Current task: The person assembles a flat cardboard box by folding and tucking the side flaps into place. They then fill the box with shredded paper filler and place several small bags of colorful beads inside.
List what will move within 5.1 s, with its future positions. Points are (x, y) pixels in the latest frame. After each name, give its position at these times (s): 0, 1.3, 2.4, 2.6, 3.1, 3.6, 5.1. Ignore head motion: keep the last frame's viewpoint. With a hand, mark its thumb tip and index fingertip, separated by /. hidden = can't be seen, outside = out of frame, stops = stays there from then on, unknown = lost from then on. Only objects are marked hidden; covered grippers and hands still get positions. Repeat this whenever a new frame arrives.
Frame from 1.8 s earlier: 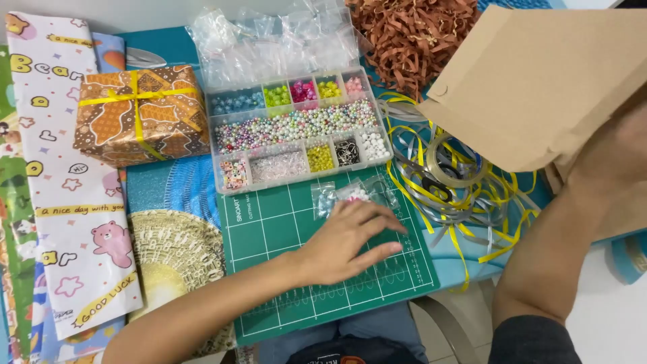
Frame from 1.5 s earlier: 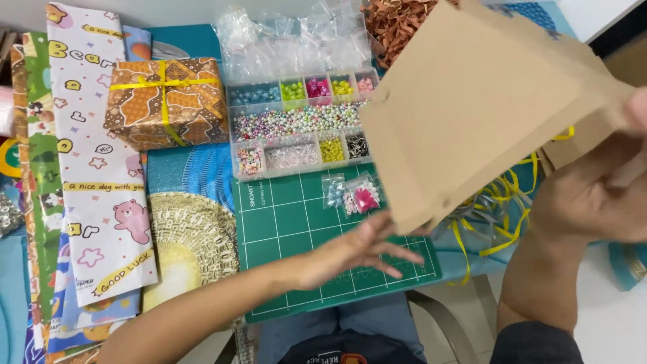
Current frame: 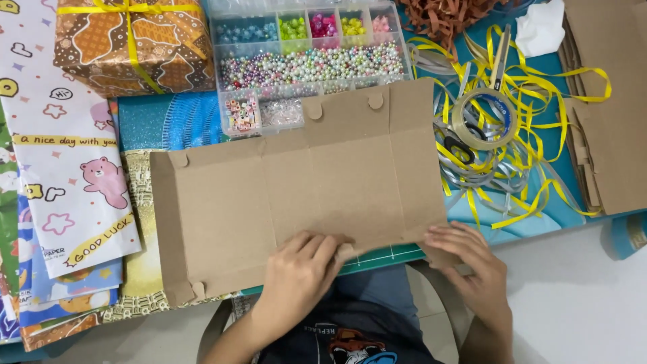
brown cardboard box blank: (308, 192) (313, 200) (314, 194) (314, 197) (310, 202) (309, 199) (336, 194)
left hand: (347, 250)/(346, 240) (372, 253)/(383, 229) (381, 272)/(369, 212) (381, 278)/(369, 206) (392, 267)/(367, 202) (397, 288)/(382, 207) (325, 259)/(320, 241)
right hand: (425, 263)/(425, 238) (420, 196)/(418, 183) (355, 249)/(363, 184) (374, 285)/(389, 214) (401, 292)/(409, 233) (401, 266)/(403, 200) (335, 251)/(369, 180)

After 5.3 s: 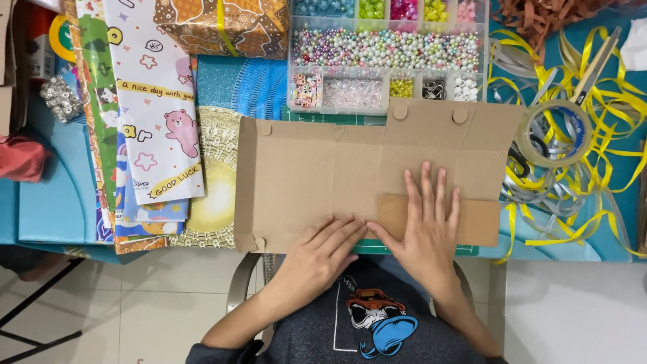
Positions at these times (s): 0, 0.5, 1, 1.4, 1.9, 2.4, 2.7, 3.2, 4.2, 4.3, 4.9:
left hand: (357, 256)/(366, 226) (301, 245)/(311, 230) (292, 227)/(301, 214) (321, 251)/(324, 227) (277, 235)/(275, 224) (259, 219)/(242, 213) (260, 221)/(238, 199) (269, 222)/(260, 198) (255, 160)/(265, 156) (257, 152)/(268, 144) (275, 152)/(295, 127)

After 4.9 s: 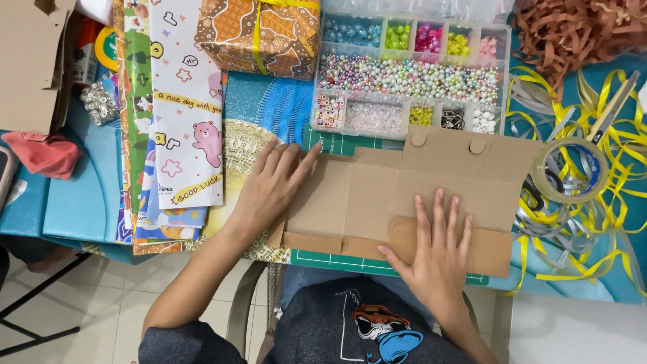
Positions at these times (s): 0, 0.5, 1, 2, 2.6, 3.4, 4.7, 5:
brown cardboard box blank: (394, 202) (393, 202) (393, 201) (393, 208) (389, 215) (385, 217) (385, 221) (387, 226)
left hand: (295, 167)/(317, 146) (321, 194)/(335, 164) (346, 171)/(359, 141) (364, 263)/(375, 172) (264, 222)/(246, 200) (282, 209)/(276, 182) (280, 186)/(279, 164) (312, 175)/(315, 190)
right hand: (379, 248)/(420, 196) (378, 248)/(420, 196) (378, 248)/(419, 196) (379, 247)/(418, 197) (378, 259)/(404, 210) (332, 266)/(358, 186) (328, 258)/(342, 190) (322, 261)/(333, 196)

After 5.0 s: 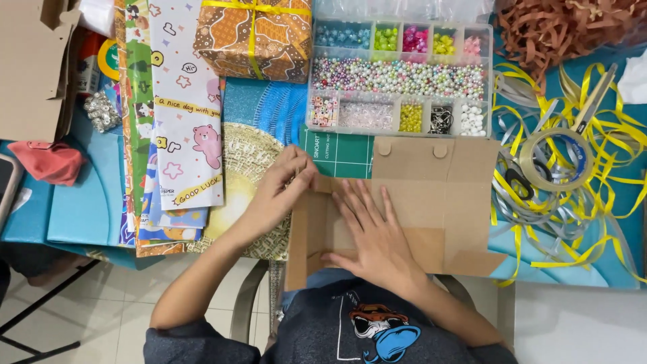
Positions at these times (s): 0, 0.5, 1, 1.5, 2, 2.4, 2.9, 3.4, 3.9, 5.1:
brown cardboard box blank: (384, 219) (399, 213) (390, 215) (392, 213) (389, 214) (389, 217) (387, 218) (385, 217) (385, 217) (352, 230)
left hand: (310, 172)/(314, 186) (377, 181)/(355, 188) (371, 194)/(370, 174) (386, 239)/(366, 183) (390, 245)/(379, 186) (388, 250)/(379, 191) (388, 250)/(377, 190) (386, 250)/(376, 191) (385, 239)/(366, 184) (272, 212)/(274, 155)
right hand: (323, 257)/(332, 193) (383, 270)/(375, 257) (409, 244)/(427, 215) (410, 243)/(416, 224) (397, 247)/(402, 203) (415, 223)/(438, 185) (431, 190)/(454, 158) (409, 239)/(426, 205) (397, 229)/(424, 198) (386, 247)/(393, 210)

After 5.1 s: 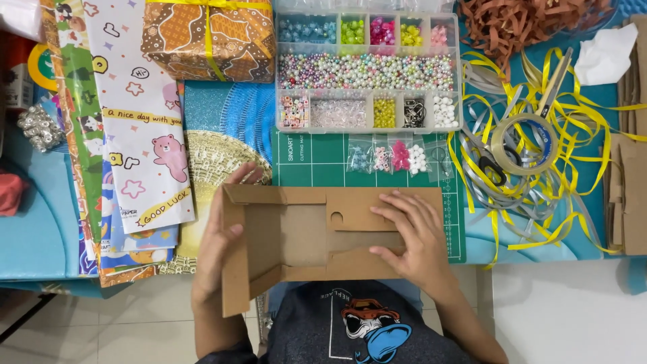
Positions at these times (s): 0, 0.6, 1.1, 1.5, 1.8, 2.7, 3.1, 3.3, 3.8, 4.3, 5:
left hand: (245, 228)/(243, 164) (322, 247)/(304, 203) (363, 249)/(348, 196) (367, 243)/(351, 189) (354, 269)/(332, 212) (372, 294)/(370, 253) (380, 303)/(393, 282) (379, 290)/(394, 272) (372, 298)/(381, 290) (385, 276)/(395, 254) (398, 278)/(411, 267)
right hand: (367, 248)/(372, 209) (375, 230)/(362, 199) (348, 257)/(356, 206) (361, 269)/(363, 218) (455, 247)/(447, 235) (458, 215)/(453, 198) (456, 212)/(443, 200) (481, 235)/(468, 205) (459, 261)/(458, 260) (424, 281)/(418, 257) (407, 275)/(419, 267)

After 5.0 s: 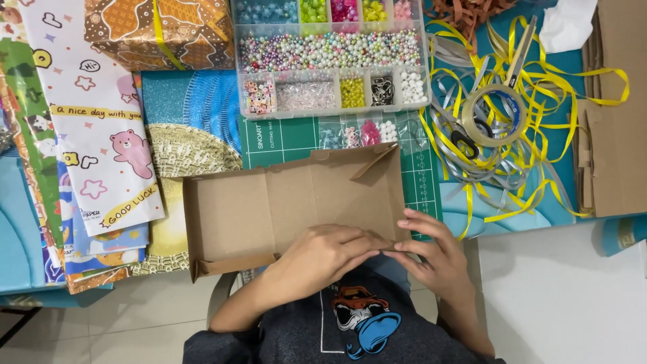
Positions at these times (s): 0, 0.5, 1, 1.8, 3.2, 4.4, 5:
brown cardboard box blank: (299, 210) (299, 210) (301, 211) (298, 213) (306, 211) (308, 206) (332, 210)
left hand: (376, 255)/(389, 244) (374, 244)/(385, 236) (384, 245)/(398, 239) (386, 252)/(387, 243) (370, 263)/(371, 242) (300, 261)/(287, 259) (341, 268)/(341, 249)
right hand: (388, 254)/(399, 244) (392, 256)/(396, 255) (397, 252)/(400, 260) (401, 253)/(404, 259) (396, 246)/(402, 248) (354, 264)/(354, 268) (348, 276)/(349, 270)

